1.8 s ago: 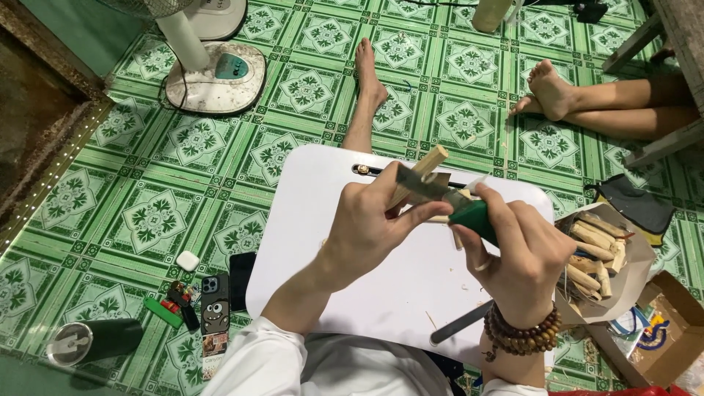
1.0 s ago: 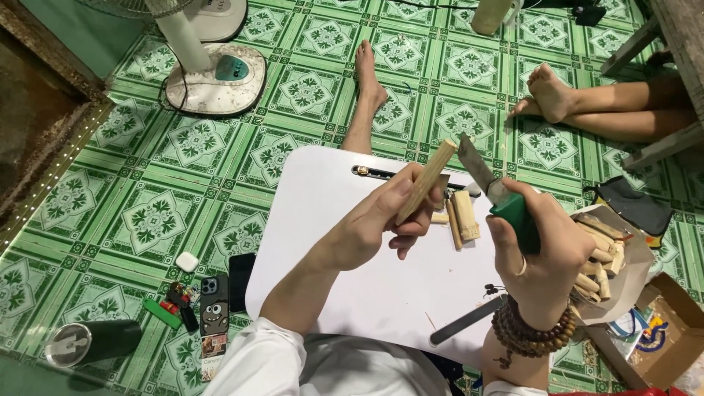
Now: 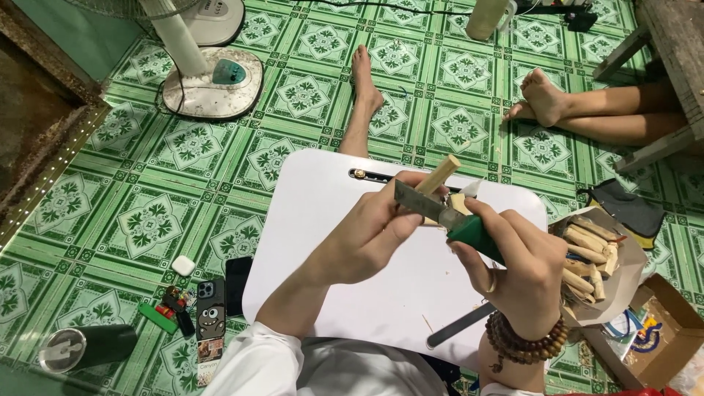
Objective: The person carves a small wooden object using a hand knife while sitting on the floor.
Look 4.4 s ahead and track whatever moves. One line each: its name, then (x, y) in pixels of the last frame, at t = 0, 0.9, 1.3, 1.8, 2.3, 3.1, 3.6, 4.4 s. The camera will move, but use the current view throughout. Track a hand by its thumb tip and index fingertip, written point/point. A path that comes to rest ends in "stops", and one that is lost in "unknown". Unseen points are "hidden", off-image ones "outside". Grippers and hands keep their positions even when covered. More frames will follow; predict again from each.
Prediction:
green-handled carving knife: (452, 221) (458, 206) (466, 204) (489, 205) (452, 220) (531, 182) (518, 192) (496, 206)
pale whittled wooden stick: (431, 183) (425, 179) (416, 186) (428, 188) (438, 177) (425, 189) (423, 168) (424, 175)
left hand: (411, 221)/(440, 188) (442, 205)/(414, 190) (445, 201)/(396, 209) (420, 196)/(439, 188) (428, 227)/(443, 169) (450, 214)/(435, 197) (408, 188)/(443, 170) (413, 196)/(449, 161)
right hand: (450, 234)/(470, 200) (457, 213)/(484, 187) (464, 215)/(495, 189) (478, 217)/(498, 191) (448, 231)/(468, 199) (512, 192)/(546, 165) (494, 223)/(520, 176) (488, 232)/(495, 189)

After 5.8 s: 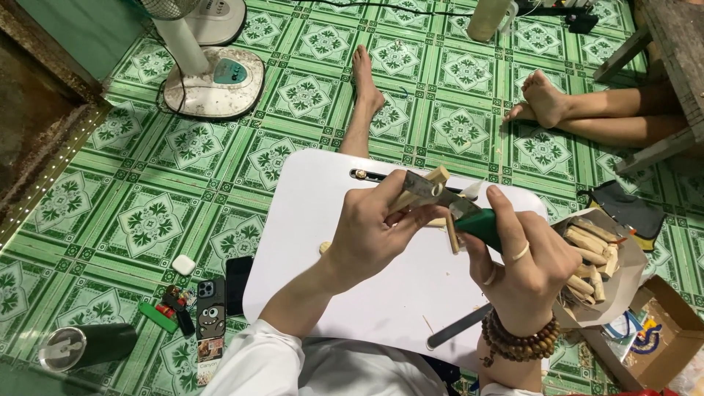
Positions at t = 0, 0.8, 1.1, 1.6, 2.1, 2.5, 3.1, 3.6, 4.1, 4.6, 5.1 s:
green-handled carving knife: (463, 211) (519, 203) (501, 203) (468, 219) (457, 220) (509, 202) (454, 226) (453, 219) (533, 196) (508, 204) (497, 213)
left hand: (442, 215)/(421, 205) (414, 190)/(440, 195) (412, 187)/(445, 198) (432, 236)/(452, 182) (433, 224)/(437, 176) (439, 210)/(436, 203) (425, 232)/(440, 172) (433, 223)/(432, 171) (426, 209)/(429, 192) (407, 190)/(441, 167) (407, 191)/(447, 173)
right hand: (468, 218)/(494, 185) (506, 215)/(524, 185) (491, 218)/(506, 187) (469, 232)/(487, 195) (458, 230)/(485, 194) (504, 210)/(538, 181) (453, 240)/(472, 200) (452, 232)/(477, 194) (522, 205)/(555, 175) (499, 217)/(511, 184) (489, 230)/(498, 193)

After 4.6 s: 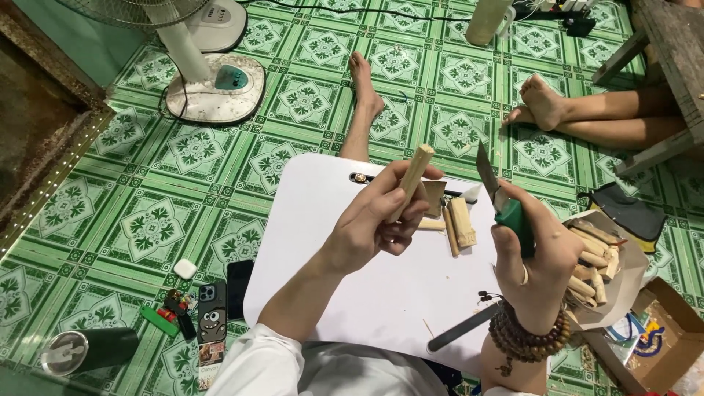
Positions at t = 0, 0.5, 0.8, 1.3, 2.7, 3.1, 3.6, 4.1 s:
green-handled carving knife: (503, 205) (492, 214) (493, 216) (480, 235) (457, 231) (519, 229) (519, 235) (515, 235)
pale whittled wooden stick: (410, 179) (416, 184) (416, 179) (411, 180) (437, 169) (443, 178) (449, 223) (453, 236)
left hand: (402, 192)/(436, 169) (403, 192)/(442, 174) (404, 191)/(443, 169) (403, 195)/(426, 163) (410, 214)/(437, 175) (418, 211)/(451, 188) (464, 244)/(477, 225) (443, 235)/(461, 219)
right hand: (494, 218)/(505, 185) (484, 231)/(492, 195) (484, 234)/(494, 197) (474, 256)/(487, 210) (449, 241)/(473, 202) (478, 233)/(505, 196) (477, 249)/(471, 229) (465, 240)/(470, 223)

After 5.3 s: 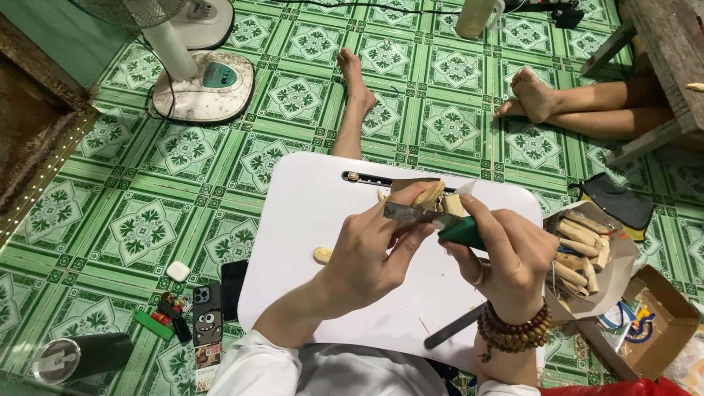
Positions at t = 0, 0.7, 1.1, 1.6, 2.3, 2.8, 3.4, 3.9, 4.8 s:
green-handled carving knife: (449, 223) (447, 226) (443, 222) (480, 220) (447, 230) (448, 226) (454, 228) (448, 228) (447, 238)
pale whittled wooden stick: (424, 200) (426, 195) (422, 193) (419, 200) (425, 197) (424, 195) (423, 200) (421, 203) (426, 215)
left hand: (427, 225)/(436, 184) (422, 223)/(438, 164) (425, 218)/(428, 176) (413, 215)/(428, 183) (424, 229)/(435, 181) (426, 222)/(431, 181) (432, 241)/(434, 186) (432, 234)/(428, 194) (439, 254)/(439, 203)
right hand: (446, 239)/(458, 194) (441, 242)/(455, 198) (439, 228)/(471, 194) (468, 231)/(493, 192) (441, 241)/(466, 202) (443, 232)/(473, 198) (449, 242)/(470, 201) (443, 234)/(466, 198) (442, 247)/(461, 206)

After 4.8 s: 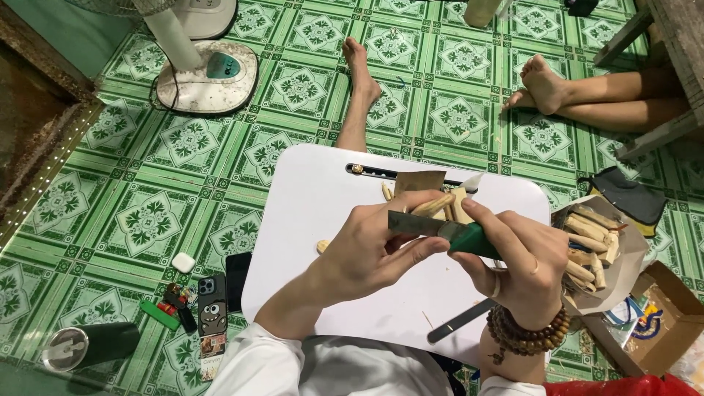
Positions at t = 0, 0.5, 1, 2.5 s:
left hand: (443, 248)/(445, 196) (442, 242)/(440, 225) (446, 252)/(440, 218) (442, 241)/(449, 203)

